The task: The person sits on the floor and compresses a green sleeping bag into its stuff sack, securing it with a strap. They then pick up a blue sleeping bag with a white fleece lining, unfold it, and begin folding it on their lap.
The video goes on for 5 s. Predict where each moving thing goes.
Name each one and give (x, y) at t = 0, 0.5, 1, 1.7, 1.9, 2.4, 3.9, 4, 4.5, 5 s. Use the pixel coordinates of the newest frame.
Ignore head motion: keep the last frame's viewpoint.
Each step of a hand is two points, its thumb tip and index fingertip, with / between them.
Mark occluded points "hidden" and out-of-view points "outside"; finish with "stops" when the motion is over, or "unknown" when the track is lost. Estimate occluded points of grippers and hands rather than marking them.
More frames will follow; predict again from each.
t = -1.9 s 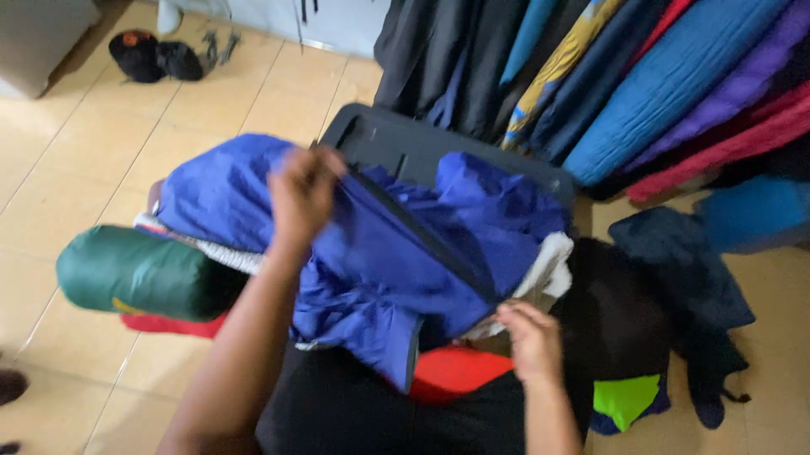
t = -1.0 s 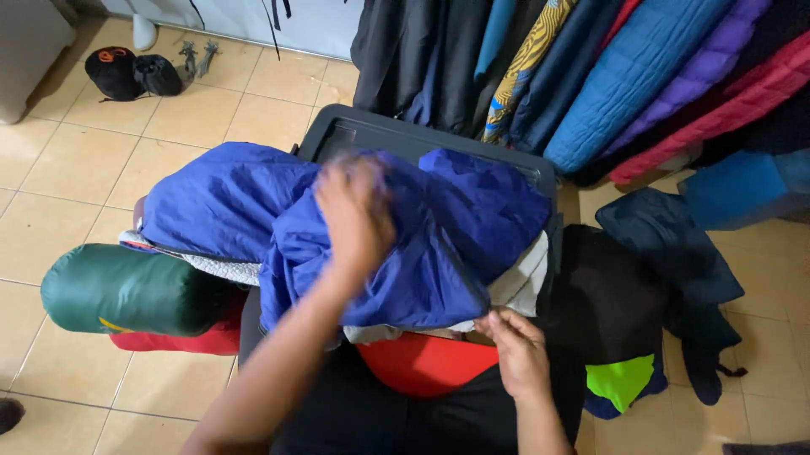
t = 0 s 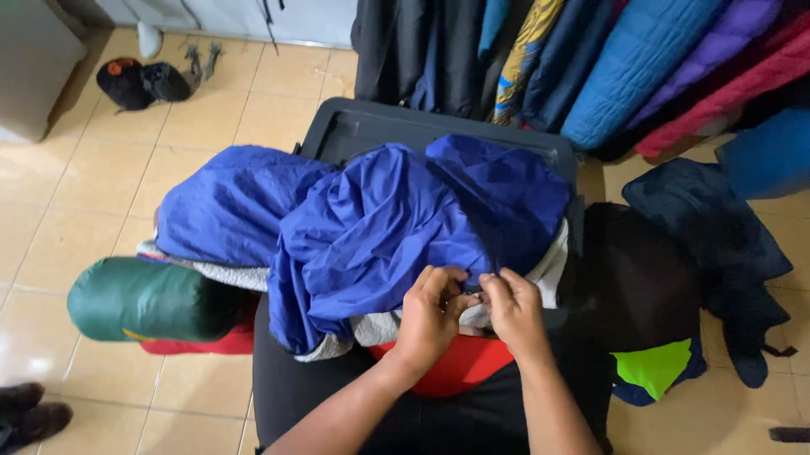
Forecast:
blue sleeping bag with white fleece lining: (367, 240) (401, 223) (393, 224) (424, 220) (433, 226) (397, 233) stops
left hand: (476, 295)/(467, 279) (442, 276)/(448, 252) (441, 287)/(449, 267) (395, 255)/(393, 222) (382, 250)/(389, 228) (450, 282)/(441, 266) (456, 288)/(442, 304) (453, 293)/(436, 310) (455, 302)/(441, 282) (429, 266)/(420, 269)
right hand: (486, 274)/(484, 293) (682, 248)/(676, 255) (657, 275)/(617, 289) (762, 207)/(741, 205) outside/(808, 215) (442, 275)/(448, 282) (452, 299)/(465, 279) (462, 293)/(464, 281) (467, 295)/(463, 288) (479, 295)/(474, 294)

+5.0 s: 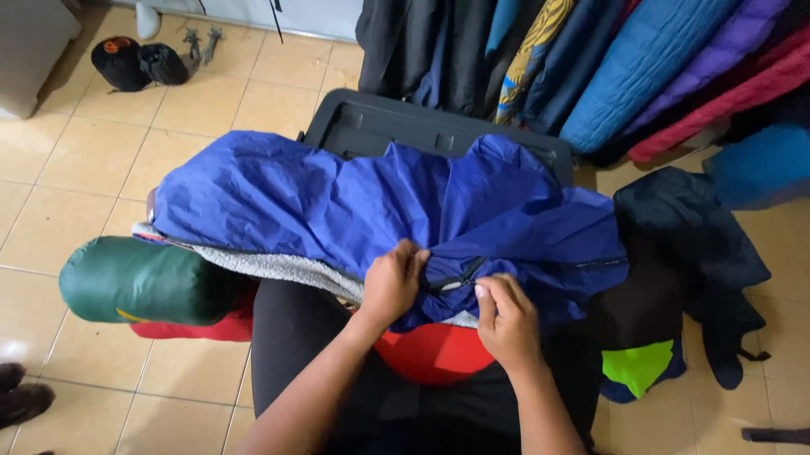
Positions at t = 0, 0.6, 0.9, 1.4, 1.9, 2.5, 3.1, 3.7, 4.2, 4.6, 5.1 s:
blue sleeping bag with white fleece lining: (399, 221) (393, 223) (395, 227) (408, 229) (437, 253) (446, 239) (439, 245) (439, 241) (434, 242) (457, 239) (497, 240)
left hand: (427, 259)/(418, 263) (450, 302)/(454, 293) (437, 295)/(441, 293) (360, 228)/(364, 229) (338, 227)/(345, 228) (351, 240)/(352, 242) (389, 259)/(388, 256) (426, 300)/(433, 274) (463, 321)/(455, 294) (395, 256)/(400, 251) (394, 268)/(366, 246)
right hand: (476, 288)/(471, 287) (458, 303)/(459, 295) (461, 306)/(460, 294) (643, 283)/(635, 270) (667, 295)/(689, 275) (540, 266)/(531, 250) (398, 315)/(397, 291) (419, 320)/(424, 289) (419, 232)/(407, 239) (614, 184)/(601, 173) (685, 199)/(659, 175)

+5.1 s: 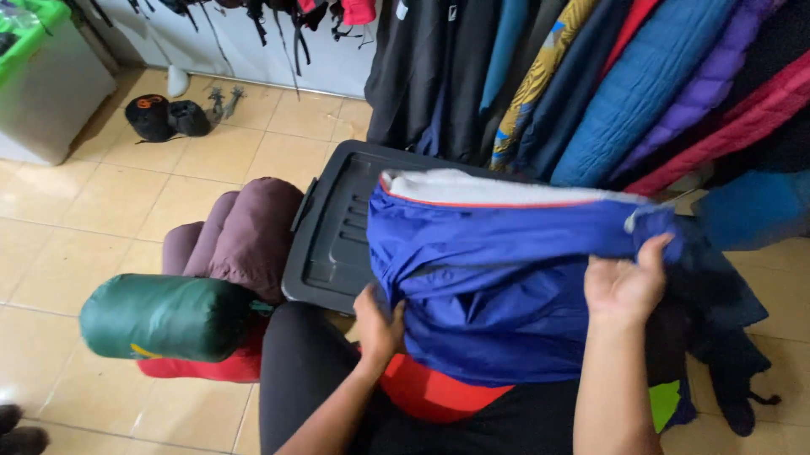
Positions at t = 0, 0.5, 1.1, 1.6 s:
blue sleeping bag with white fleece lining: (500, 272) (501, 279) (502, 261) (484, 277)
left hand: (403, 299)/(377, 277) (383, 270)/(375, 262) (361, 267)/(335, 230) (324, 231)/(323, 226)
right hand: (671, 235)/(646, 213) (648, 300)/(631, 295) (770, 330)/(755, 308) (671, 381)/(667, 372)

